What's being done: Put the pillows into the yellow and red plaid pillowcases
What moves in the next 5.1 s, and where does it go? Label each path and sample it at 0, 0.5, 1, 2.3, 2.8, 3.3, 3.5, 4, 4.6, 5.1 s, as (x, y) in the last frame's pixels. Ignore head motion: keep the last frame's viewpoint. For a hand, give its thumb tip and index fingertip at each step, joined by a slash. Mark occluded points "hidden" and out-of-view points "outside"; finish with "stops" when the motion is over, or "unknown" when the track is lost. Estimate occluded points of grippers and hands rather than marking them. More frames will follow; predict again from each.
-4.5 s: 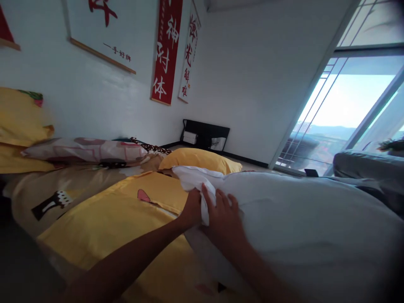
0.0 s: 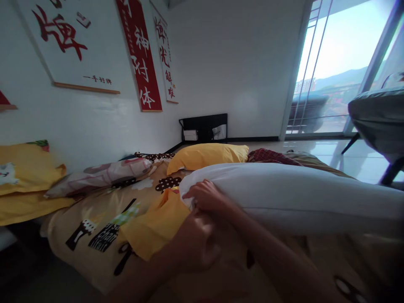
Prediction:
white pillow with dark stripe: (278, 198) (280, 215) (279, 211) outside hidden hidden hidden hidden hidden outside
yellow pillowcase with carrot print: (158, 223) (156, 233) (171, 245) (127, 261) (131, 294) hidden (174, 221) (156, 238) (168, 232) (181, 224)
left hand: (217, 244)/(219, 238) (206, 230)/(195, 242) (184, 200)/(186, 198) (211, 196)/(222, 193) (308, 290)/(317, 281) unknown
right hand: (195, 204)/(188, 204) (211, 252)/(211, 251) (206, 197)/(209, 190) (217, 250)/(209, 231) unknown

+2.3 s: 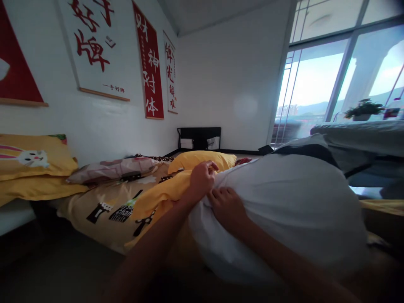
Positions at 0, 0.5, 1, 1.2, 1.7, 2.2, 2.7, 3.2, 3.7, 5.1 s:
white pillow with dark stripe: (281, 206) (318, 213) (389, 225) (372, 239) (333, 224) (326, 216) (317, 214) (321, 217) (340, 247) (324, 235)
yellow pillowcase with carrot print: (164, 202) (174, 206) (184, 169) (191, 182) (181, 190) (186, 190) (191, 190) (192, 190) (194, 191) (184, 203)
left hand: (210, 171)/(216, 170) (244, 193)/(250, 195) (268, 162)/(272, 152) (232, 176)/(232, 170) (225, 171)/(222, 171) (239, 205)/(238, 209) (182, 186)/(182, 189) unknown

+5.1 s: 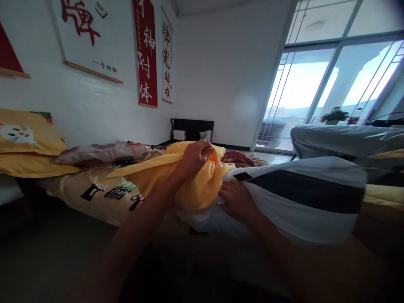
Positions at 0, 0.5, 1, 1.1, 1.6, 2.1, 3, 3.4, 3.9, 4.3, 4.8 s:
white pillow with dark stripe: (281, 198) (277, 184) (274, 188) (268, 189) (266, 190) (264, 189) (260, 187) (262, 193) (265, 196) (281, 207) (276, 200)
yellow pillowcase with carrot print: (180, 177) (183, 168) (184, 169) (181, 168) (176, 170) (178, 173) (172, 170) (177, 172) (178, 169) (189, 173) (207, 171)
left hand: (212, 150)/(213, 154) (208, 159)/(210, 152) (204, 156)/(200, 149) (212, 161)/(208, 150) (218, 163)/(217, 158) (232, 170)/(234, 169) (209, 155)/(210, 151) (227, 159)/(231, 156) (225, 165)/(228, 164) (251, 207)/(247, 205) (189, 151)/(184, 145)
right hand: (223, 198)/(218, 197) (229, 180)/(231, 174) (243, 177)/(254, 158) (240, 178)/(247, 163) (234, 189)/(231, 174) unknown

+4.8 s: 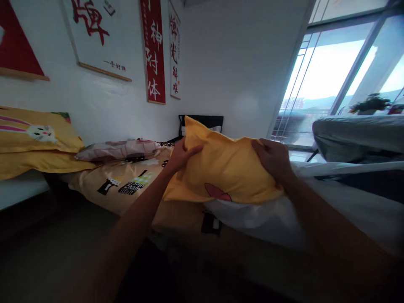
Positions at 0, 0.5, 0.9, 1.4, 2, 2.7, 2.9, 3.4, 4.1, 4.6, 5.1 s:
white pillow with dark stripe: (306, 202) (305, 203) (308, 209) (303, 205) (301, 203) (296, 203) (296, 202) (295, 204) (292, 202) (290, 201) (289, 191)
yellow pillowcase with carrot print: (221, 168) (220, 171) (220, 176) (214, 178) (209, 177) (209, 178) (210, 179) (208, 179) (207, 177) (208, 176) (203, 171)
left hand: (202, 146)/(196, 140) (198, 140)/(192, 145) (197, 140)/(190, 147) (200, 157)/(199, 153) (188, 149)/(185, 151) (185, 148)/(184, 150) (186, 149)/(183, 151) (176, 149)/(175, 152) (184, 156)/(182, 155) (183, 150)/(180, 151) (173, 156)/(173, 155)
right hand: (251, 142)/(261, 155) (248, 146)/(253, 156) (206, 148)/(204, 141) (222, 147)/(218, 150) (213, 160)/(210, 160) (205, 164)/(202, 169) (208, 166)/(207, 173) (200, 177)/(209, 176) (200, 169)/(203, 165) (203, 171)/(208, 174) (213, 170)/(214, 166)

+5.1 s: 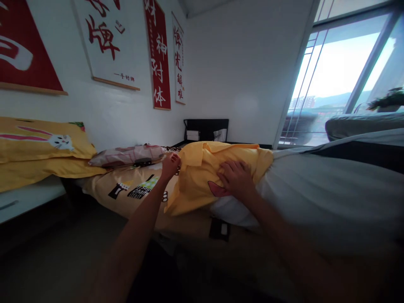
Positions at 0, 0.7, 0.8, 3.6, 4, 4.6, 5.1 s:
white pillow with dark stripe: (300, 194) (302, 194) (301, 195) hidden (248, 170) (255, 168) (256, 170)
yellow pillowcase with carrot print: (208, 174) (209, 175) (210, 175) (195, 161) (193, 167) (196, 172) (197, 172)
left hand: (179, 159)/(179, 159) (194, 151)/(191, 156) (196, 153)/(193, 157) (186, 134)/(184, 133) (213, 186)/(212, 185) (230, 187)/(229, 186) (241, 173)/(238, 176)

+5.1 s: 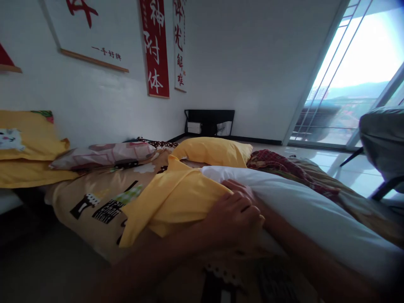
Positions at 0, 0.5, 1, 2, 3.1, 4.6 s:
white pillow with dark stripe: (287, 210) (299, 207) (290, 215) (288, 209) (321, 186) (390, 228)
yellow pillowcase with carrot print: (183, 202) (208, 188) (207, 182) (194, 186) (228, 183) (233, 208)
left hand: (260, 220)/(254, 218) (186, 184)/(180, 182) (213, 188)/(209, 200) (230, 198)/(220, 210) (179, 157)/(175, 165) unknown
right hand: (229, 194)/(222, 199) (239, 173)/(241, 177) (227, 173)/(229, 178) (232, 215)/(228, 199) (273, 169)/(268, 168) (208, 207)/(209, 194)

